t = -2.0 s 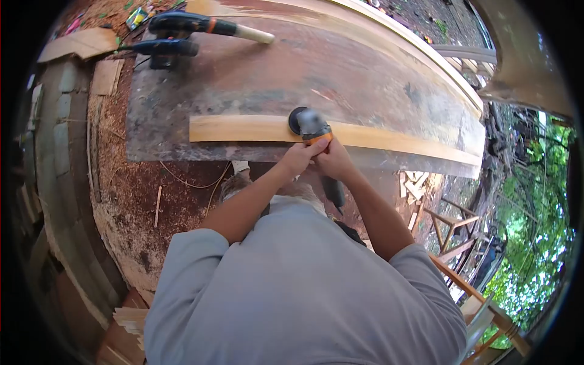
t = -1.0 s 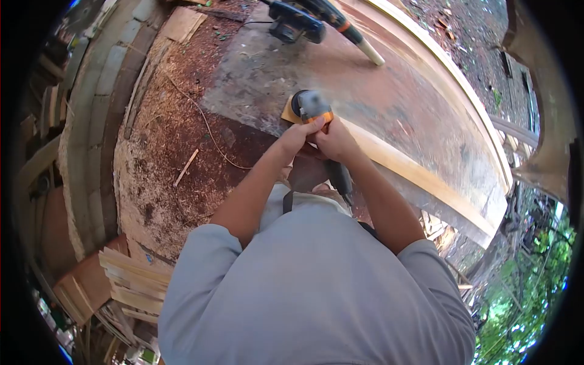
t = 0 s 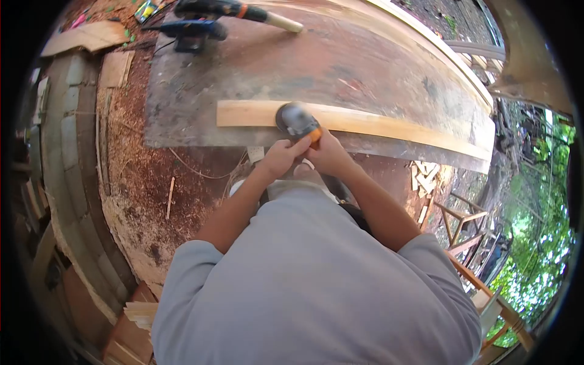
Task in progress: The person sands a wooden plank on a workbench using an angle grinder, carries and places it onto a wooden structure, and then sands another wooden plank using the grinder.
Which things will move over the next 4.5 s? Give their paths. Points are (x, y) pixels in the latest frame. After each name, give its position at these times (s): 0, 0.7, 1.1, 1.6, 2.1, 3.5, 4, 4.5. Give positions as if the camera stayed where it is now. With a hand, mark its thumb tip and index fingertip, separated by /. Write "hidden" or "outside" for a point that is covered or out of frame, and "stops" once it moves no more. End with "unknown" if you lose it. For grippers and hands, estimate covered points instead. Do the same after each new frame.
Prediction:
orange and black angle grinder: (308, 133) (409, 154) (409, 152) (312, 141) (237, 114) (438, 146) (392, 141) (351, 129)
long light wooden plank: (360, 122) (372, 125) (379, 124) (364, 126) (364, 126) (416, 128) (378, 125) (387, 127)
left hand: (303, 135)/(306, 144) (268, 90)/(246, 92) (267, 90)/(247, 93) (168, 103)/(162, 99) (152, 131)/(147, 128) (295, 85)/(277, 85) (293, 80)/(280, 81) (297, 67)/(289, 65)
right hand: (300, 149)/(310, 136) (402, 155)/(402, 153) (403, 149)/(402, 150) (303, 154)/(309, 143) (237, 133)/(241, 121) (433, 143)/(431, 144) (384, 144)/(384, 143) (345, 145)/(348, 141)

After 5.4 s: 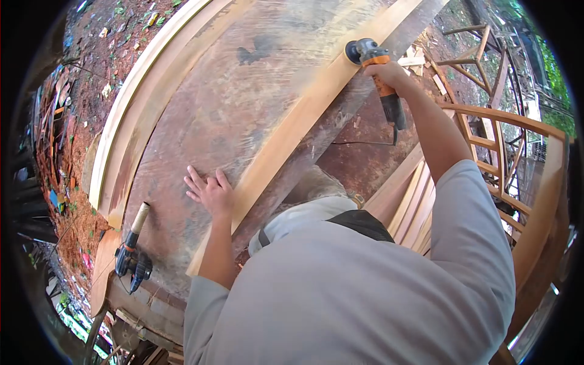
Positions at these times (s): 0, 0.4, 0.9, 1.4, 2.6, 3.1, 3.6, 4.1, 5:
orange and black angle grinder: (378, 66) (319, 120) (255, 218) (342, 124) (360, 98) (293, 160) (376, 53) (412, 22) (317, 132)
long light wooden plank: (297, 123) (265, 168) (265, 179) (275, 162) (296, 126) (299, 127) (326, 88) (336, 73) (320, 102)
left hand: (219, 171)/(215, 178) (217, 173)/(212, 175) (179, 201)/(181, 189) (230, 166)/(228, 171) (229, 161)/(226, 170) (204, 177)/(201, 169) (260, 126)/(253, 140) (257, 130)/(251, 143) (210, 146)/(208, 138)
right hand: (368, 74)/(373, 74) (310, 135)/(316, 129) (258, 235)/(266, 220) (336, 141)/(341, 133) (353, 115)/(354, 110) (303, 178)/(304, 163) (373, 66)/(377, 63) (403, 25)/(403, 26) (326, 150)/(327, 141)

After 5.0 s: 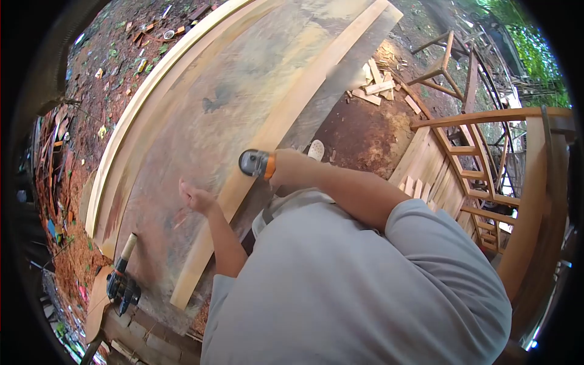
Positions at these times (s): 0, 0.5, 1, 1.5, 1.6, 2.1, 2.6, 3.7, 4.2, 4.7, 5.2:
orange and black angle grinder: (267, 165) (342, 63) (371, 28) (341, 66) (333, 80) (275, 151) (319, 106) (382, 26) (356, 57) (310, 86) (358, 36)
long light wooden plank: (266, 139) (291, 99) (311, 78) (295, 98) (285, 111) (261, 144) (261, 142) (303, 87) (293, 95) (286, 106) (301, 88)
left hand: (183, 183)/(182, 177) (293, 128)/(276, 124) (301, 116)/(287, 114) (284, 138)/(273, 137) (271, 162)/(261, 161) (228, 226)/(220, 224) (222, 190)/(217, 198) (273, 98)/(267, 110) (273, 95)/(268, 105) (233, 91)/(222, 88) (276, 88)/(271, 97)
right hand: (275, 180)/(278, 172) (341, 80)/(343, 75) (365, 33)/(367, 34) (339, 77)/(340, 75) (331, 90)/(332, 87) (284, 164)/(285, 143) (317, 121)/(317, 113) (373, 28)/(374, 29) (350, 65)/(352, 63) (319, 96)/(317, 92) (358, 44)/(359, 43)

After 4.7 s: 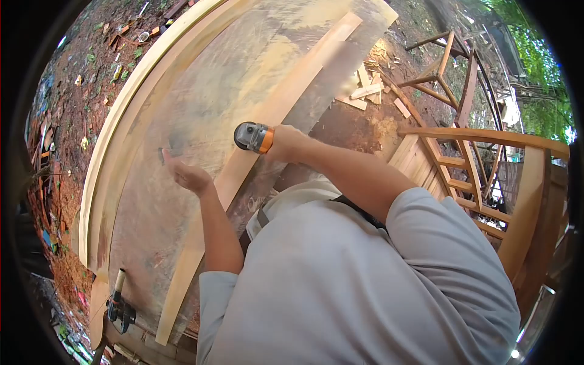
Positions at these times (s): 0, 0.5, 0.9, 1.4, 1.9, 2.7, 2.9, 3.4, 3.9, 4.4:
orange and black angle grinder: (264, 140) (334, 54) (360, 23) (372, 28) (374, 25) (368, 19) (354, 38) (283, 102) (303, 66) (337, 47)
long light wooden plank: (235, 170) (257, 132) (269, 122) (273, 115) (273, 119) (272, 122) (265, 129) (248, 151) stops
left hand: (179, 156)/(169, 149) (232, 133)/(228, 139) (231, 135)/(228, 142) (231, 133)/(227, 138) (231, 134)/(228, 142) (231, 135)/(230, 143) (231, 134)/(230, 143) (280, 157)/(275, 161) (320, 131)/(316, 131) (329, 109)/(311, 97)
right hand: (272, 156)/(274, 144) (332, 66)/(336, 62) (353, 29)/(356, 30) (364, 33)/(364, 31) (369, 29)/(370, 29) (362, 24)/(363, 25) (349, 46)/(353, 45) (289, 116)/(286, 108) (297, 75)/(292, 81) (328, 58)/(331, 54)

